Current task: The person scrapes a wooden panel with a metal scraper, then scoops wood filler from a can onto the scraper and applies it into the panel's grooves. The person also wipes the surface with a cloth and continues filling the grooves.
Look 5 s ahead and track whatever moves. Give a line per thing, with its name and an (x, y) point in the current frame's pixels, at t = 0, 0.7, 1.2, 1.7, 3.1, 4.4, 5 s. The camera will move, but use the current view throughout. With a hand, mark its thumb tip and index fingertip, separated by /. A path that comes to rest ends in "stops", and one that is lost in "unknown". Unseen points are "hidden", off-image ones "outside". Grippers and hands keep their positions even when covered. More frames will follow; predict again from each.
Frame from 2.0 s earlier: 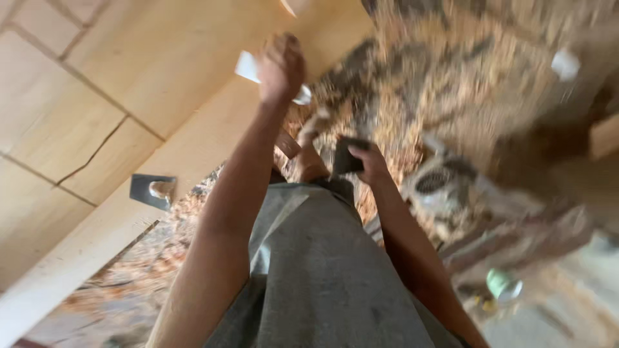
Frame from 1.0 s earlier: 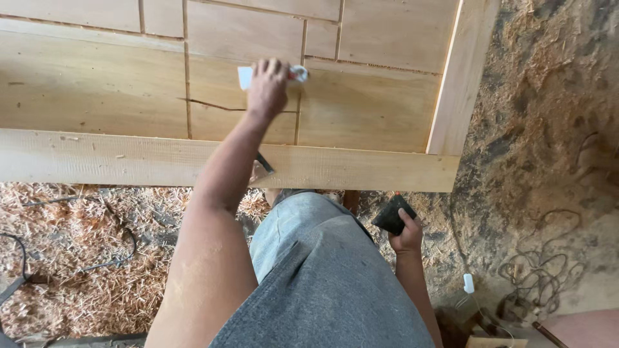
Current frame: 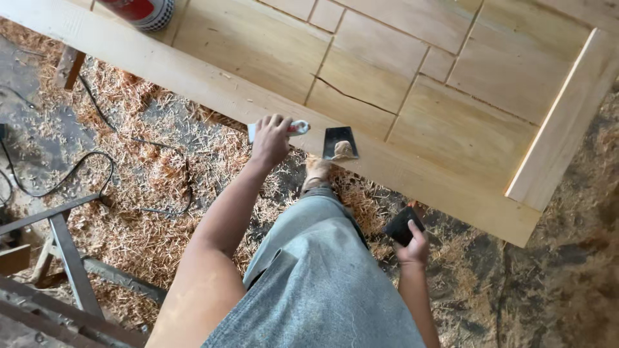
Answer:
white hardener tube: (279, 130) (163, 63) stops
metal scraper with a mound of filler: (339, 144) (339, 144) (339, 144) (342, 148) (341, 124) (350, 106) (348, 107)
dark metal scraper: (403, 226) (363, 171) (357, 183) (376, 214) (370, 125) (344, 104) (346, 117)
left hand: (285, 135)/(291, 120) (184, 72)/(180, 57) (307, 122)/(320, 111) (338, 129)/(350, 124) (334, 101)/(346, 106) (340, 82)/(348, 90) (340, 77)/(346, 89)
right hand: (413, 223)/(410, 211) (369, 167)/(380, 155) (364, 179)/(371, 170) (383, 210)/(385, 204) (370, 130)/(372, 127) (358, 102)/(355, 106) (365, 111)/(357, 114)

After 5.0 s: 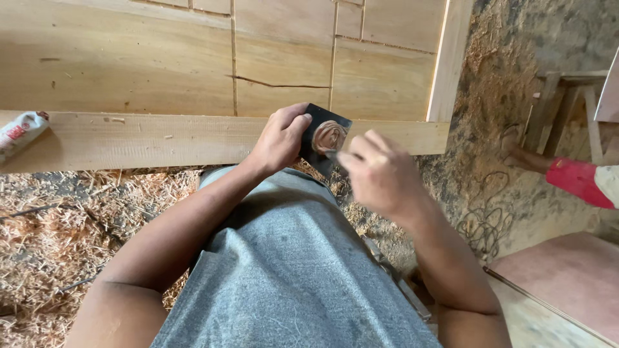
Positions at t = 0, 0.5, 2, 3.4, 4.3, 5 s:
metal scraper with a mound of filler: (324, 137) (327, 140) (331, 143) (266, 134) (292, 134) (317, 135)
dark metal scraper: (338, 158) (334, 160) (355, 144) (286, 114) (301, 141) (346, 131)
left hand: (308, 113)/(315, 120) (310, 117)/(316, 120) (316, 123)/(317, 128) (237, 114)/(251, 105) (263, 115)/(278, 109) (295, 113)/(307, 117)
right hand: (356, 148)/(345, 150) (353, 149)/(344, 148) (360, 153)/(351, 152) (301, 130)/(282, 120) (325, 143)/(323, 139) (345, 140)/(343, 140)

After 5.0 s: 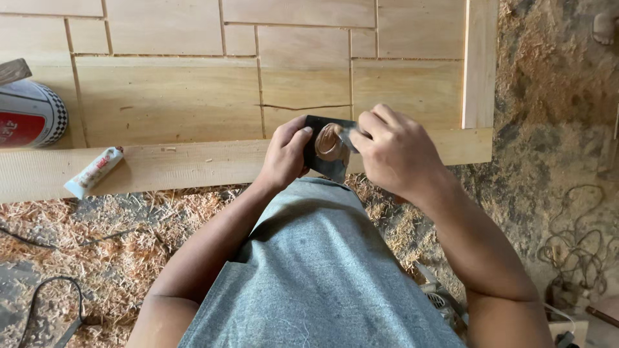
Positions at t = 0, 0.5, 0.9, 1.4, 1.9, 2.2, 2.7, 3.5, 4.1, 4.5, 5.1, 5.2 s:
metal scraper with a mound of filler: (327, 145) (319, 141) (327, 135) (321, 117) (325, 128) (340, 150) (339, 152) (349, 94) (408, 100) (393, 81) (371, 121) (366, 115)
dark metal scraper: (351, 138) (367, 137) (363, 147) (382, 148) (390, 153) (404, 121) (364, 127) (458, 121) (449, 140) (431, 139) (440, 117) (416, 127)
left hand: (307, 128)/(320, 131) (290, 128)/(306, 118) (301, 126)/(310, 126) (294, 113)/(305, 112) (296, 107)/(315, 98) (321, 108)/(335, 110) (333, 108)/(337, 124) (319, 69)/(329, 77) (374, 94)/(391, 78) (361, 79)/(372, 71) (353, 97)/(366, 91) (351, 93)/(362, 89)
right hand: (351, 146)/(350, 147) (368, 141)/(362, 133) (369, 158)/(358, 141) (386, 153)/(379, 146) (396, 141)/(390, 134) (409, 108)/(410, 107) (362, 112)/(369, 116) (462, 117)/(469, 118) (448, 154)/(460, 144) (443, 142)/(445, 139) (442, 100)/(437, 102) (418, 107)/(412, 106)

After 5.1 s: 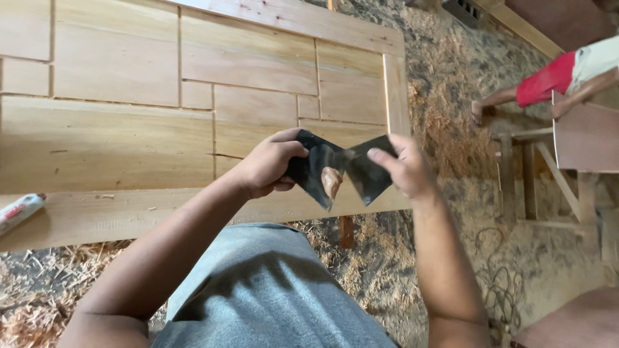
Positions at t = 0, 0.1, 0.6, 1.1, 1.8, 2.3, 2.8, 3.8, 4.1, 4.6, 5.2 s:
metal scraper with a mound of filler: (318, 169) (313, 164) (315, 147) (334, 149) (309, 170) (299, 167) (302, 160) (304, 174) (289, 160) (283, 149) (290, 176)
dark metal scraper: (371, 168) (354, 175) (396, 171) (371, 178) (333, 172) (334, 161) (350, 172) (339, 206) (346, 177) (321, 182) (319, 173)
left hand: (303, 149)/(313, 145) (301, 146)/(309, 143) (295, 136)/(306, 125) (310, 142)/(320, 132) (295, 160)/(302, 156) (284, 161)/(292, 155) (277, 155)/(291, 145) (282, 156)/(296, 152) (268, 149)/(281, 144) (261, 141)/(274, 132) (270, 171)/(276, 162)
right hand: (371, 155)/(368, 156) (354, 160)/(349, 159) (401, 169)/(402, 174) (363, 188)/(369, 176) (338, 178)/(340, 170) (325, 171)/(328, 171) (342, 175)/(342, 165) (347, 190)/(339, 186) (351, 180)/(348, 175) (322, 181)/(321, 179) (328, 172)/(314, 176)

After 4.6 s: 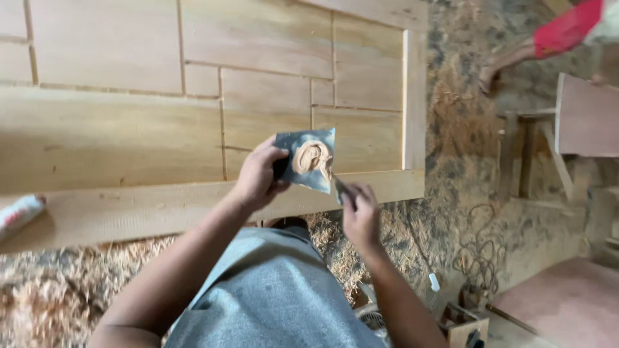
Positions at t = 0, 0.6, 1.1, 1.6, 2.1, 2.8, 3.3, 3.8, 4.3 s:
metal scraper with a mound of filler: (305, 159) (306, 179) (226, 194) (208, 199) (208, 201) (225, 181) (252, 171) (211, 170) (230, 175)
dark metal scraper: (340, 189) (341, 183) (276, 155) (232, 146) (240, 159) (262, 167) (272, 173) (270, 154) (292, 156)
left hand: (282, 151)/(295, 139) (286, 175)/(292, 165) (212, 203)/(211, 189) (192, 205)/(193, 190) (193, 205)/(197, 194) (211, 184)/(216, 174) (236, 167)/(243, 159) (195, 175)/(199, 164) (214, 177)/(219, 167)
right hand: (342, 188)/(341, 185) (350, 182)/(336, 187) (283, 157)/(275, 157) (238, 147)/(231, 140) (249, 163)/(235, 153) (271, 169)/(259, 161) (275, 176)/(266, 173) (272, 162)/(262, 153) (296, 162)/(283, 154)

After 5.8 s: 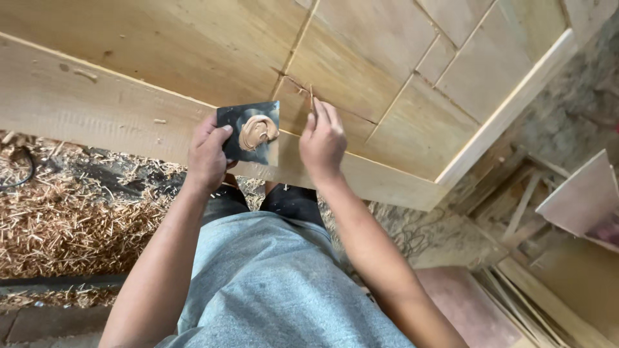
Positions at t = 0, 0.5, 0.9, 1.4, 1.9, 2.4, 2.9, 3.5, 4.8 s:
metal scraper with a mound of filler: (249, 132) (256, 153) (272, 172) (291, 169) (338, 167) (364, 161) (337, 155) (325, 170) (319, 164)
dark metal scraper: (313, 106) (302, 88) (327, 106) (368, 133) (421, 157) (422, 179) (393, 140) (357, 147) (374, 128)
left hand: (228, 125)/(238, 114) (236, 161)/(239, 143) (255, 183)/(257, 167) (273, 177)/(277, 162) (322, 171)/(325, 159) (349, 164)/(355, 154) (321, 164)/(325, 154) (312, 179)/(315, 168) (305, 169)/(308, 160)
right hand: (314, 111)/(316, 93) (317, 86)/(299, 85) (335, 116)/(320, 113) (375, 140)/(359, 137) (424, 160)/(422, 150) (417, 180)/(411, 175) (394, 143)/(388, 133) (365, 153)/(358, 140) (379, 132)/(373, 122)

